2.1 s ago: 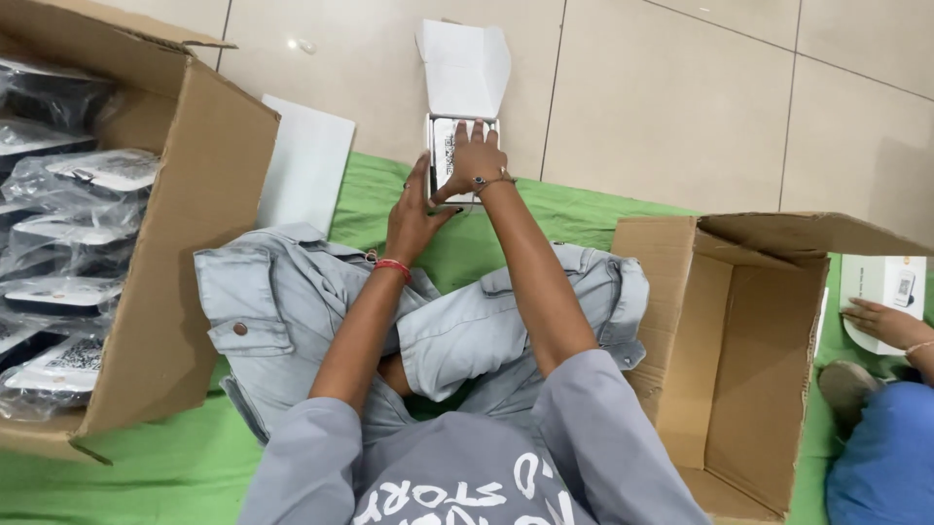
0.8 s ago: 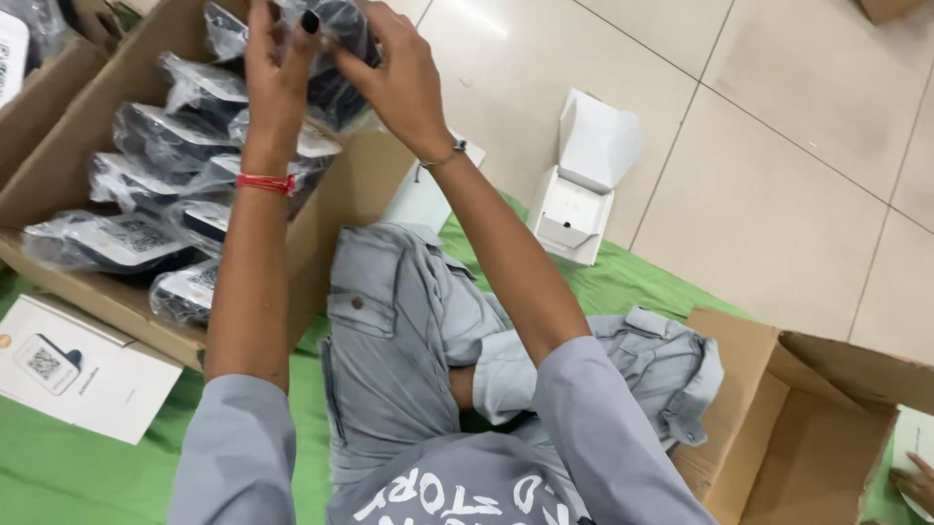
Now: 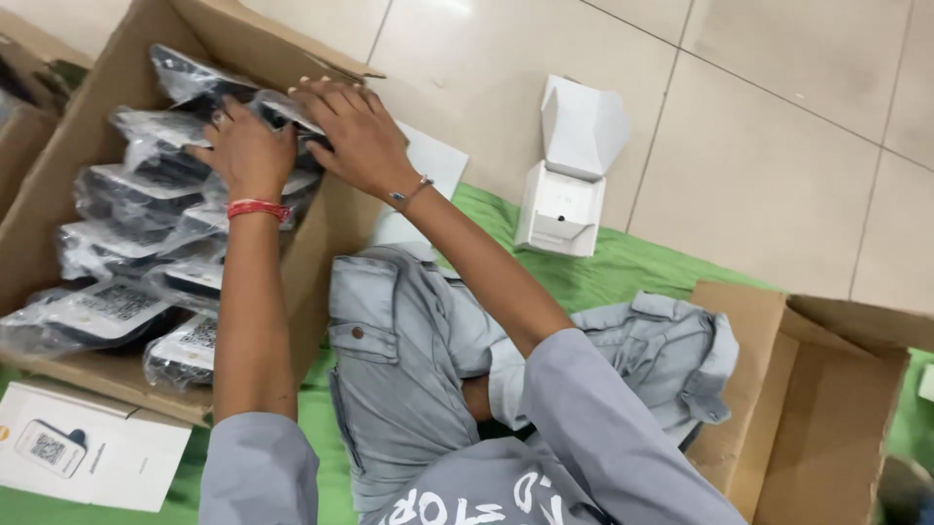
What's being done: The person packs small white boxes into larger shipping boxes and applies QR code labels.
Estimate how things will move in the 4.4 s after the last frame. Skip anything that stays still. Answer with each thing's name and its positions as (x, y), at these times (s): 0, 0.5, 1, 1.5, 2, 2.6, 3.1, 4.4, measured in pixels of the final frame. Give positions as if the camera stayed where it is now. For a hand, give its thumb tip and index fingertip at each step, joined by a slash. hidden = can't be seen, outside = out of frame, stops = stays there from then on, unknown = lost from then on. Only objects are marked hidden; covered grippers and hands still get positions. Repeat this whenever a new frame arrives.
plastic-wrapped QR device: (287, 122) (258, 144) stops
small white product box: (563, 201) (563, 201) (592, 220) (588, 228) (585, 235) (582, 231) (591, 197) (599, 197)
left hand: (291, 128)/(222, 98) (550, 135)/(508, 138) (539, 124)/(553, 130) (558, 156)/(566, 175) (532, 201)/(552, 173) (530, 257)/(553, 187) (543, 178)/(539, 157) (536, 171)/(559, 129)
right hand: (322, 148)/(302, 88) (635, 137)/(645, 154) (682, 131)/(618, 143) (633, 166)/(600, 184) (640, 220)/(610, 188) (588, 273)/(599, 189) (619, 203)/(619, 176) (612, 195)/(633, 147)

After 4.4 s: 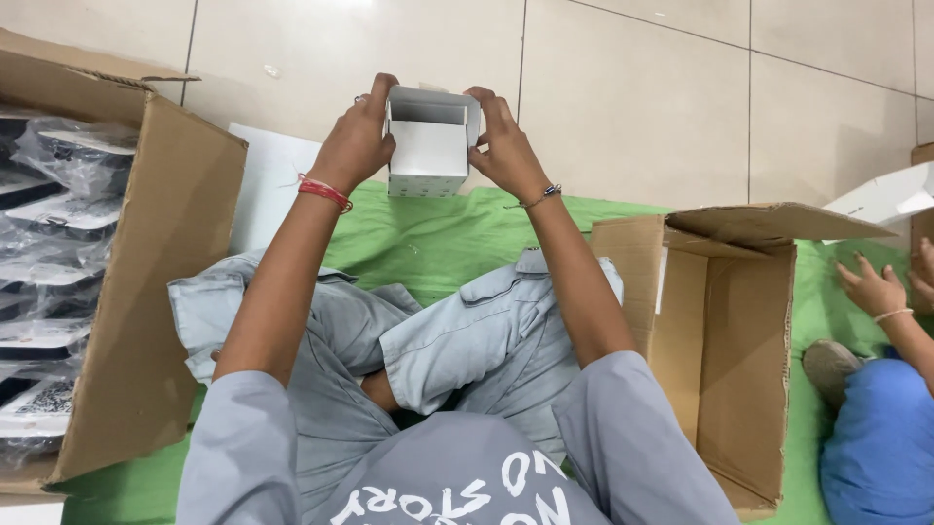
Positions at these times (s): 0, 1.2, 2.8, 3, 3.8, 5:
small white product box: (429, 149) (827, 213) hidden hidden hidden hidden
small white product box: (29, 515) (29, 515) (29, 515) (29, 515) outside (447, 191)
left hand: (383, 135)/(392, 87) (776, 301)/(805, 202) (408, 119)/(375, 68) unknown
right hand: (467, 147)/(466, 91) (908, 227)/(889, 178) (397, 27)/outside outside outside (484, 252)/(472, 203)

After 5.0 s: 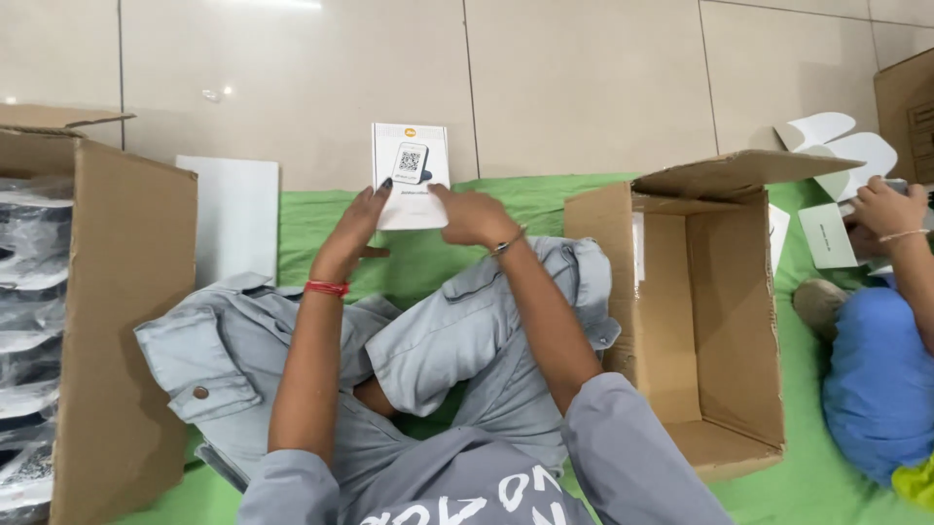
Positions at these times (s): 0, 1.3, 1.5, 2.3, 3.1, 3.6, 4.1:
small white product box: (410, 175) (418, 156) (423, 150) (422, 172) stops
QR code label card: hidden (417, 190) (427, 181) (693, 248) (669, 266) (651, 280) hidden
left hand: (385, 187)/(372, 179) (382, 119)/(362, 120) (385, 116)/(367, 119) (666, 243)/(675, 239) (649, 248)/(648, 231) (432, 185)/(413, 149) (434, 233)/(384, 188)
right hand: (452, 229)/(435, 183) (437, 141)/(480, 126) (419, 170)/(474, 136) (703, 243)/(712, 225) (593, 294)/(607, 253) (481, 187)/(478, 167) (412, 213)/(446, 149)

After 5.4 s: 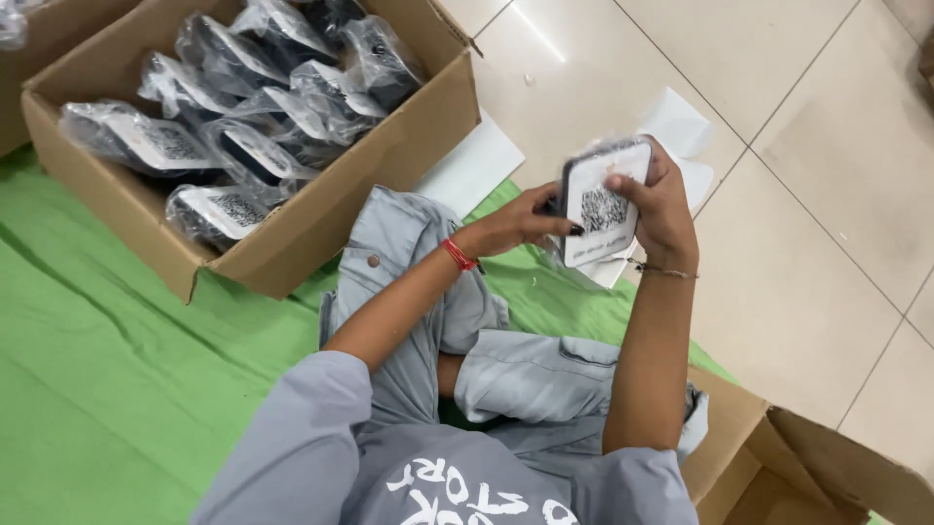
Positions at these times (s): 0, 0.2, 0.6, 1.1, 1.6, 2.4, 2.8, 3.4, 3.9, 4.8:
plastic-wrapped QR device: (603, 204) (519, 111) (426, 14) outside (424, 27) (414, 32) (401, 43) outside (390, 29) (416, 19)
left hand: (569, 230)/(584, 195) (507, 149)/(514, 133) (412, 74)/outside (382, 31)/outside (411, 94)/(385, 22) (386, 93)/(389, 65) (392, 101)/(381, 46) outside (381, 11)/(385, 3) (408, 104)/(378, 64)
right hand: (607, 179)/(617, 146) (525, 99)/(551, 53) (440, 5)/outside (414, 11)/outside (434, 25)/outside (430, 44)/outside (424, 55)/(433, 0) (386, 35)/outside (412, 62)/(415, 11) (438, 35)/outside

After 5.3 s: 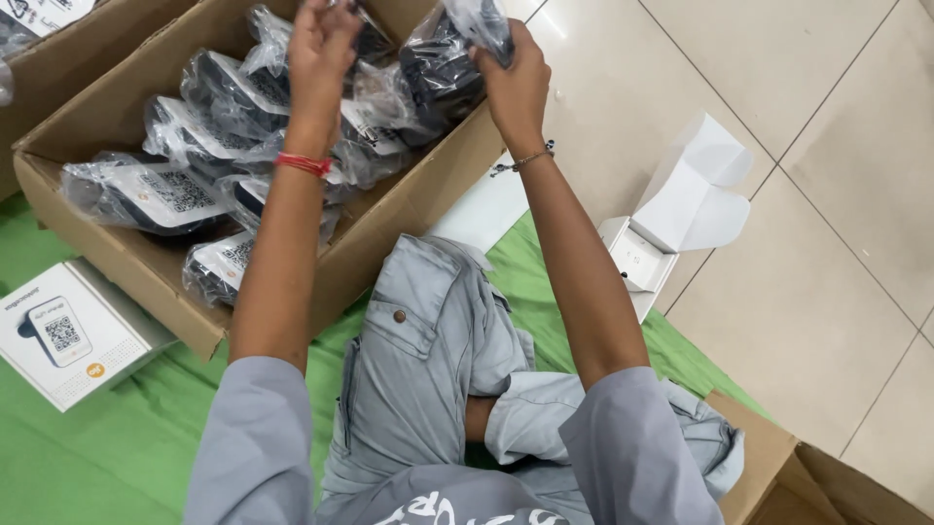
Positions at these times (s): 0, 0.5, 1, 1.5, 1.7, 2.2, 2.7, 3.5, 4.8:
plastic-wrapped QR device: (385, 99) (410, 105) (404, 107) (404, 107) (404, 107) hidden hidden hidden hidden
small white product box: (641, 260) (641, 260) (641, 260) (641, 260) (641, 260) (606, 261) (618, 265) (608, 278) (614, 276)
plastic-wrapped QR device: (454, 51) (434, 11) (379, 35) (403, 49) stops
left hand: (364, 35)/outside (415, 108)/(396, 59) (368, 71)/(343, 29) (389, 85)/(397, 14) (482, 84)/(488, 33) (632, 172)/(608, 166) (624, 180)/(629, 209) (607, 226)/(616, 209) (617, 209)/(586, 228)
right hand: (475, 49)/(488, 31) (453, 25)/outside (415, 68)/(415, 31) (431, 87)/(436, 58) (586, 135)/(582, 125) (729, 225)/(697, 228) (727, 235)/(671, 229) (661, 260)/(638, 251) (638, 305)/(664, 253)

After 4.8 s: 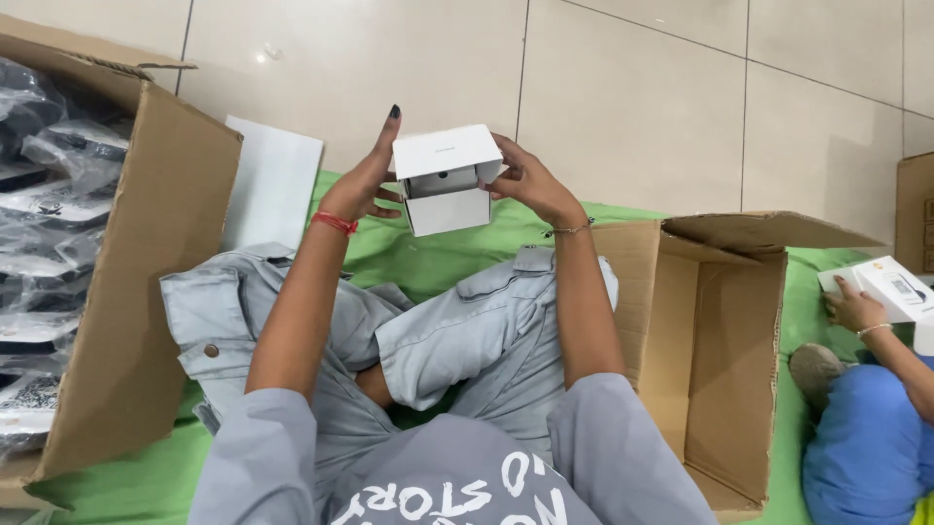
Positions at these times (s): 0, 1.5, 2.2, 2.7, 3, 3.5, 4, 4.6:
small white product box: (445, 181) (450, 173) (439, 157) (435, 165) (434, 172) (434, 171) (501, 170) outside
left hand: (393, 119)/(404, 149) (402, 212)/(412, 102) (397, 163)/(399, 107) (395, 169)/(401, 114) (397, 175)/(403, 118) (404, 196)/(418, 144) (466, 135)/(474, 118) (877, 404)/outside
right hand: (484, 193)/(480, 131) (470, 180)/(469, 150) (482, 156)/(479, 115) (478, 171)/(474, 126) (474, 189)/(474, 142) (449, 210)/(466, 143) (550, 153)/(535, 152) outside

